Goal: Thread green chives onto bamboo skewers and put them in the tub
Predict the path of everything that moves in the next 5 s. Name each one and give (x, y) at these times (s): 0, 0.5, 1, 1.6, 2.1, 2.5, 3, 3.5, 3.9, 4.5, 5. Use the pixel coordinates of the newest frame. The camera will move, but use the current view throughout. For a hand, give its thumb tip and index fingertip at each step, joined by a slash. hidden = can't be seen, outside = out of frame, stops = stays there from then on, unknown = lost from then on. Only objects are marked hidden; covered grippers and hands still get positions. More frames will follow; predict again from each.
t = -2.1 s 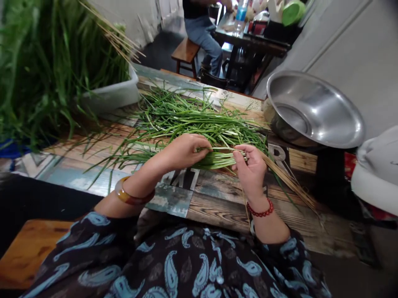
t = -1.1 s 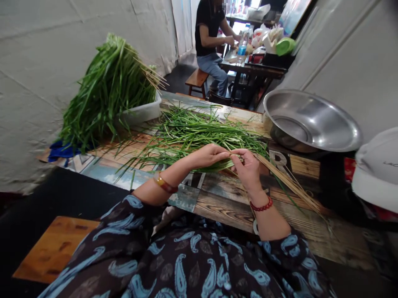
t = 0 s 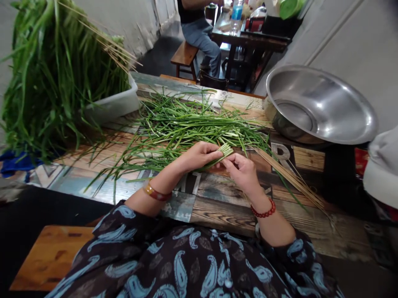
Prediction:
bamboo skewer threaded with green chives: (213, 160) (210, 168) (205, 171) (198, 170) (204, 170) (193, 171) (195, 171) (195, 171) (193, 170) (206, 168) (212, 168)
single green chive: hidden hidden hidden hidden hidden hidden (176, 144) (143, 114) (104, 57) (194, 151) (195, 154)
left hand: (226, 156)/(221, 164) (224, 167)/(217, 175) (209, 144)/(211, 147) (185, 120)/(194, 116) (189, 182)/(195, 161) (140, 141)/(137, 140) (184, 144)/(185, 146) (143, 99)/(136, 103) unknown

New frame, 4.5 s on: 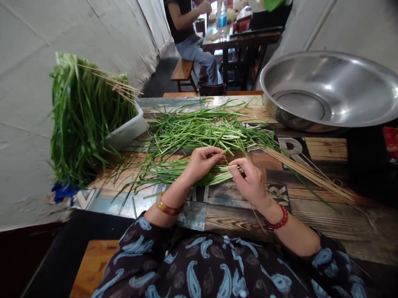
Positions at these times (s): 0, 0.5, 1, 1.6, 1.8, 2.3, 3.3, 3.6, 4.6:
bamboo skewer threaded with green chives: (211, 175) (219, 174) (219, 175) (220, 176) (220, 175) (221, 173) (210, 176) (210, 175) (215, 173)
single green chive: (198, 161) (200, 163) (200, 163) (200, 165) (200, 164) (204, 169) hidden hidden hidden
single green chive: hidden hidden hidden hidden hidden hidden (198, 144) (197, 148) (201, 156)
left hand: (224, 155)/(225, 155) (222, 158)/(227, 161) (222, 159)/(225, 163) (221, 158)/(223, 163) (221, 158)/(222, 163) (224, 161)/(229, 162) (206, 144)/(210, 143) (206, 142)/(207, 144) (219, 153)/(220, 156)

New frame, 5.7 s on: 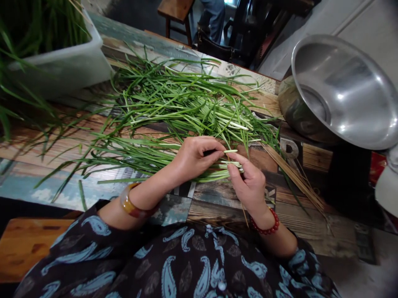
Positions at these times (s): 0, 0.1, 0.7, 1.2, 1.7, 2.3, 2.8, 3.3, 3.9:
single green chive: (196, 151) (196, 152) (195, 155) (197, 160) hidden hidden hidden hidden hidden
single green chive: hidden hidden hidden hidden (204, 140) (202, 146) (202, 149) stops
left hand: (224, 152)/(227, 156) (224, 153)/(227, 157) (223, 155)/(225, 159) (224, 160)/(228, 161) (229, 144)/(228, 145) (230, 146)/(229, 151) (233, 150)/(231, 154) stops
right hand: (230, 166)/(226, 155) (231, 166)/(225, 155) (229, 167)/(234, 148) (230, 165)/(233, 158) (228, 169)/(231, 163) (236, 165)/(234, 155) stops

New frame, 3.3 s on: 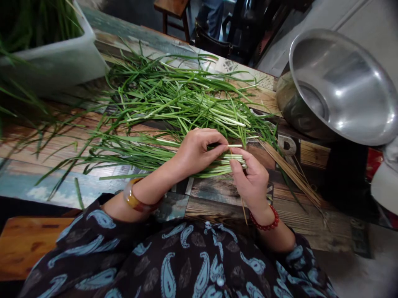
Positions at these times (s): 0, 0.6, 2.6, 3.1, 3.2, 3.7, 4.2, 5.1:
bamboo skewer threaded with green chives: (215, 166) (215, 166) (251, 165) (269, 177) (284, 157) hidden hidden hidden
left hand: (228, 146)/(226, 151) (228, 148)/(226, 152) (132, 57)/(140, 47) (276, 186)/(260, 171) (256, 168)/(244, 155) (116, 94)/(123, 65) (240, 158)/(237, 146) unknown
right hand: (232, 162)/(229, 151) (232, 161)/(230, 153) (309, 186)/(325, 173) (374, 201)/(381, 167) outside unknown

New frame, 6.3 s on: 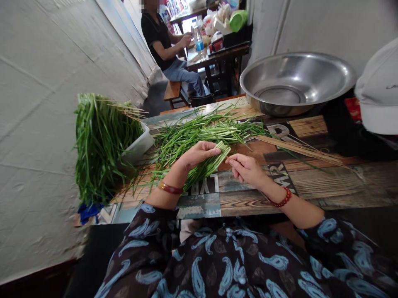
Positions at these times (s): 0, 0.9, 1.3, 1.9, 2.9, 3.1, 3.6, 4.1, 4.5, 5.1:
bamboo skewer threaded with green chives: (208, 162) (212, 165) (213, 166) (215, 168) (218, 175) (220, 166) (216, 167) (223, 163) (224, 160) (225, 160)
single green chive: hidden hidden hidden hidden (213, 154) (204, 147) (200, 152) (205, 153) (208, 150) (211, 151)
left hand: (224, 152)/(223, 159) (230, 154)/(227, 164) (227, 156)/(224, 162) (229, 155)/(224, 166) (226, 158)/(228, 160) (217, 143)/(218, 145) (217, 144)/(219, 147) (217, 149)/(219, 152) (223, 146)/(226, 149) (225, 145)/(229, 147)
right hand: (230, 161)/(226, 165) (229, 160)/(228, 168) (229, 162)/(227, 170) (228, 165)/(228, 172) (235, 164)/(237, 164) (239, 151)/(240, 153) (230, 148)/(230, 151) (234, 148)/(231, 141) (234, 147)/(231, 142) (234, 148)/(228, 148)

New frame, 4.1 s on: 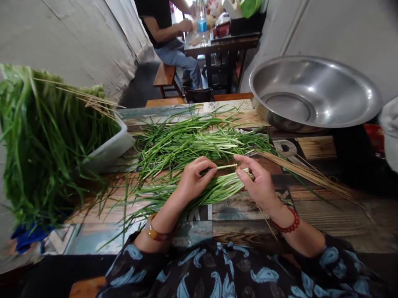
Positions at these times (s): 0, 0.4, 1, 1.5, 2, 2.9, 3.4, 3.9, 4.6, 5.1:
single green chive: (199, 171) (204, 169) (209, 172) (209, 172) (210, 173) (210, 173) (210, 174) (213, 177) hidden hidden
left hand: (216, 168)/(217, 172) (224, 167)/(227, 170) (227, 166)/(232, 168) (228, 167)/(229, 169) (227, 167)/(230, 169) (227, 169)/(229, 168) (228, 170)/(229, 170) (230, 173)/(233, 169) (235, 179)/(236, 178) (214, 155)/(217, 152)
right hand: (237, 170)/(234, 158) (238, 170)/(233, 161) (238, 172)/(230, 170) (236, 174)/(227, 169) (235, 174)/(228, 170) (235, 173)/(229, 172) (235, 174)/(238, 155) (236, 174)/(236, 167) (237, 177)/(234, 177) (233, 170)/(234, 169)

